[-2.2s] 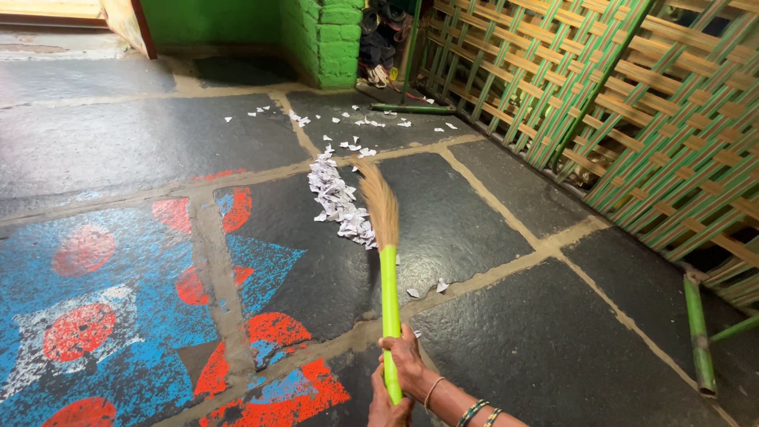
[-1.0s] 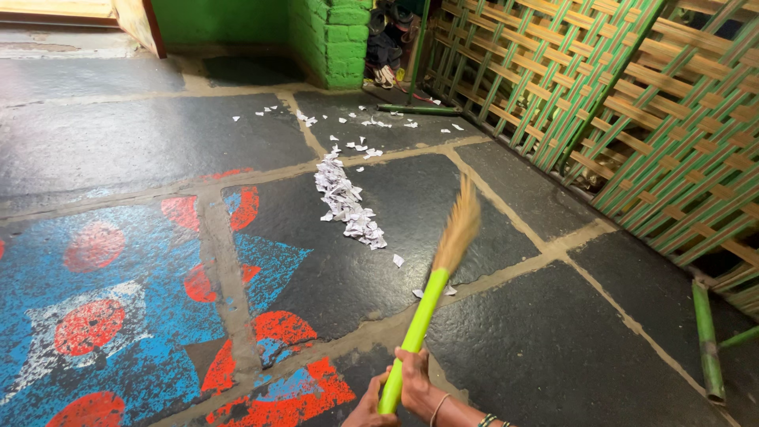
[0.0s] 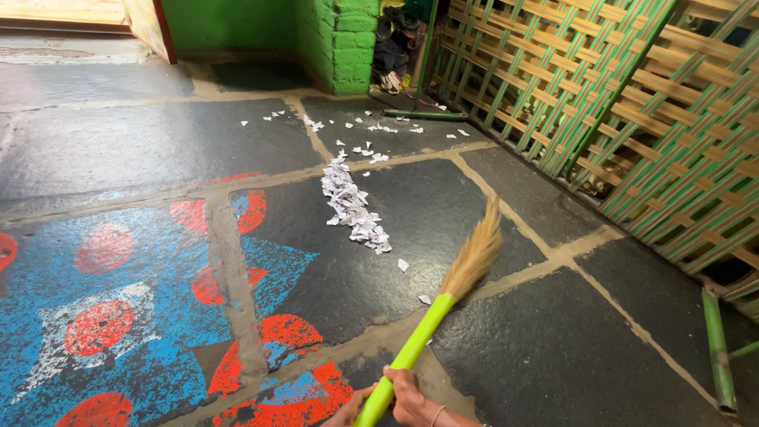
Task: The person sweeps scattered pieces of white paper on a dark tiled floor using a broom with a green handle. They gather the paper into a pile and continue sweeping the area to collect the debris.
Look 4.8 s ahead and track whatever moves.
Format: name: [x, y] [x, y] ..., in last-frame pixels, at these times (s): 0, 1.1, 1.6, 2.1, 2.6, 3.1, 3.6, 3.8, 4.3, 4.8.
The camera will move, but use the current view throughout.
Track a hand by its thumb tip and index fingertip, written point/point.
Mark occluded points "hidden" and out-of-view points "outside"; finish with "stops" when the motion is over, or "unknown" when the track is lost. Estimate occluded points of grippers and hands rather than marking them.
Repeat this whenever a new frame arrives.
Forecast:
grass broom with green handle: [432, 318] [390, 327] [396, 311] [367, 312] [404, 331] [358, 335] [393, 361] [375, 381] [361, 337] [356, 329]
left hand: [385, 424]/[384, 379] outside/[333, 410] outside/[352, 394] outside/[327, 397] outside/[336, 418] outside/[295, 419] outside outside outside outside/[296, 410]
right hand: [386, 366]/[388, 371] [341, 387]/[342, 389] [360, 375]/[361, 375] [334, 377]/[335, 378] [348, 399]/[348, 400] [305, 400]/[309, 401] [321, 426]/outside outside [293, 418]/[300, 413] [305, 391]/[311, 389]

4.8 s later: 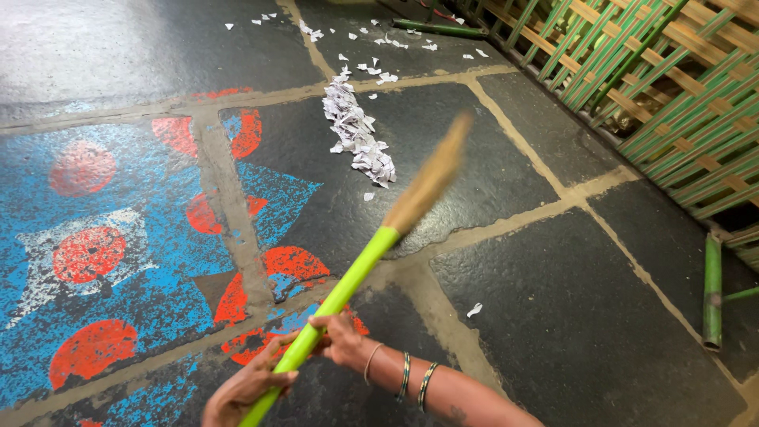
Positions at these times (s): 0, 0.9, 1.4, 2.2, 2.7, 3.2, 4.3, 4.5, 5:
grass broom with green handle: [363, 264] [383, 237] [427, 211] [443, 211] [417, 200] [436, 191] [412, 188] [384, 184] [378, 201]
pile of white paper scraps: [356, 132] [356, 132] [356, 132] [356, 132] [356, 132] [356, 132] [356, 132] [356, 132] [373, 125]
left hand: [298, 375]/[302, 337] [382, 343]/[363, 314] [432, 279]/[421, 264] [452, 275]/[437, 263] [453, 284]/[436, 271] [446, 243]/[435, 231] [445, 273]/[422, 255] [436, 281]/[403, 255] [416, 289]/[384, 257]
right hand: [311, 320]/[316, 318] [364, 292]/[371, 285] [415, 240]/[418, 242] [431, 240]/[436, 239] [421, 244]/[424, 232] [426, 215]/[431, 212] [409, 231]/[417, 205] [389, 234]/[393, 208] [381, 239]/[381, 231]

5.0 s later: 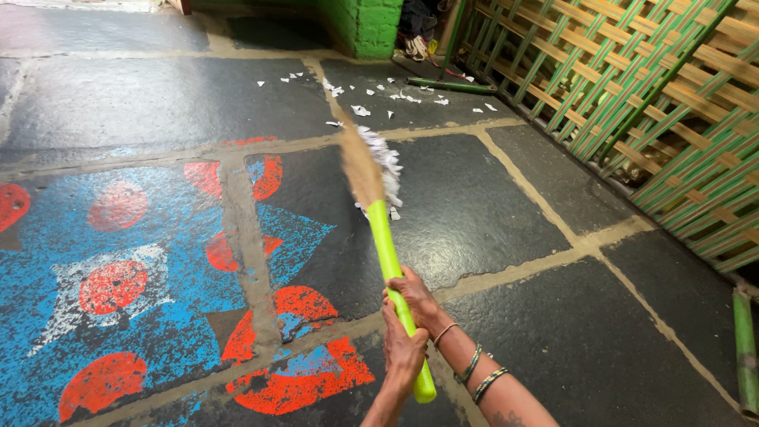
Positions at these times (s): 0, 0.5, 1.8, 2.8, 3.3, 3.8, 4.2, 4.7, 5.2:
grass broom with green handle: [385, 243] [367, 231] [403, 243] [406, 207] [394, 217] [380, 195] [342, 186] [379, 189] [372, 196]
pile of white paper scraps: [382, 172] [409, 182] stops
left hand: [421, 333]/[389, 299] [405, 320]/[375, 293] [429, 336]/[400, 298] [428, 282]/[405, 250] [425, 274]/[402, 253] [408, 266]/[376, 230] [371, 239]/[343, 213] [390, 242]/[369, 211] [385, 250]/[367, 218]
right hand: [387, 281]/[388, 273] [364, 279]/[370, 261] [398, 284]/[402, 281] [401, 239]/[402, 236] [393, 243]/[395, 242] [381, 227]/[380, 226] [368, 227]/[361, 233] [386, 222]/[369, 228] [383, 232]/[365, 238]

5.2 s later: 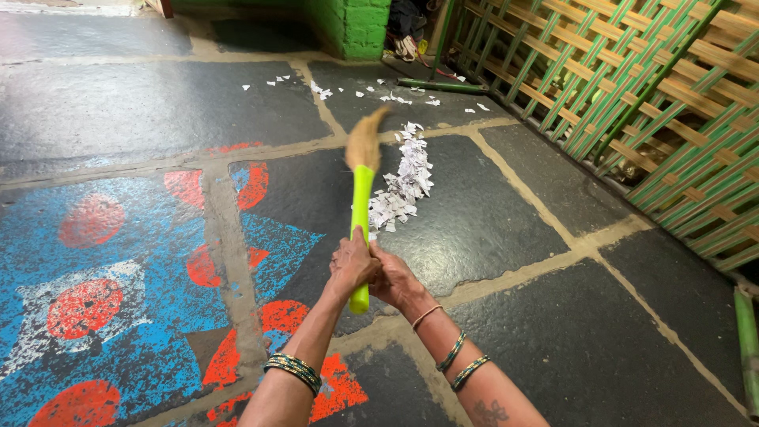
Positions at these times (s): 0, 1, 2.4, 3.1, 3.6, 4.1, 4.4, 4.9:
grass broom with green handle: [361, 203] [325, 188] [419, 214] [430, 230] [443, 227] [453, 234] [463, 232] [444, 220]
pile of white paper scraps: [404, 187] [404, 191] [413, 194] [413, 196] [421, 196] [422, 199] [432, 199] [435, 201]
left hand: [376, 260]/[356, 226] [336, 234]/[319, 209] [424, 276]/[408, 239] [447, 294]/[426, 262] [456, 294]/[435, 257] [462, 291]/[446, 264] [462, 301]/[448, 260] [457, 265]/[439, 248]
right hand: [374, 241]/[355, 248] [368, 258]/[356, 263] [423, 243]/[398, 247] [432, 255]/[420, 265] [441, 254]/[435, 259] [450, 254]/[444, 259] [446, 251]/[444, 256] [443, 242]/[436, 244]

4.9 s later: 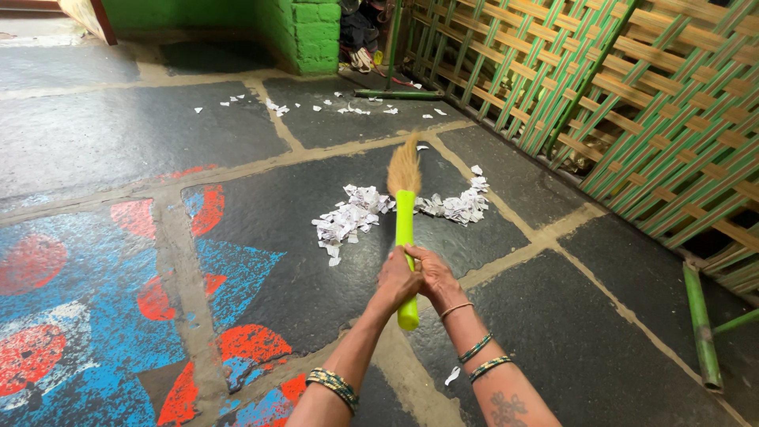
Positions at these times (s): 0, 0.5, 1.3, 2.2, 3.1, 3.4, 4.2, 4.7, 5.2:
grass broom with green handle: [404, 223] [441, 236] [450, 258] [474, 259] [457, 255] [458, 252] [428, 272] [405, 270] [429, 279]
pile of white paper scraps: [395, 205] [412, 206] [423, 215] [436, 218] [448, 227] [447, 227] [463, 230] [486, 233] [491, 234]
left hand: [421, 267]/[403, 252] [426, 300]/[422, 262] [445, 326]/[435, 292] [463, 317]/[454, 284] [462, 316]/[448, 283] [453, 332]/[440, 284] [452, 365]/[425, 320] [446, 373]/[411, 332] [450, 377]/[423, 330]
right hand: [407, 245]/[401, 248] [424, 257]/[421, 259] [437, 284]/[436, 287] [458, 276]/[452, 280] [449, 279]/[446, 282] [441, 286]/[443, 285] [430, 318]/[429, 306] [414, 329]/[415, 304] [429, 330]/[430, 313]

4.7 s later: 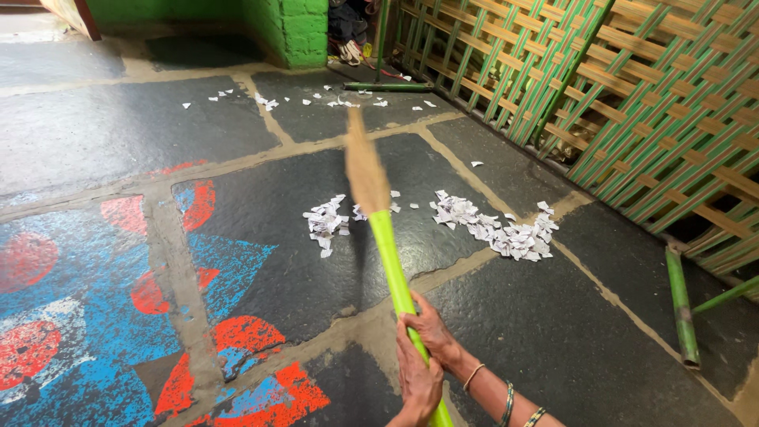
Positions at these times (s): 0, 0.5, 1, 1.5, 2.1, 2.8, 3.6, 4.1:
grass broom with green handle: [391, 261] [416, 269] [385, 274] [426, 276] [381, 277] [381, 270] [405, 269] [385, 282]
left hand: [433, 358]/[399, 320] [436, 362]/[410, 318] [436, 379]/[400, 343] [443, 379]/[417, 338] [431, 380]/[395, 345] [436, 387]/[398, 354] [439, 389]/[405, 350] [439, 391]/[399, 357]
right hand: [401, 317]/[402, 293] [417, 318]/[418, 303] [397, 323]/[397, 320] [421, 320]/[423, 321] [391, 328]/[393, 326] [395, 332]/[396, 323] [406, 330]/[409, 322] [398, 339]/[397, 331]

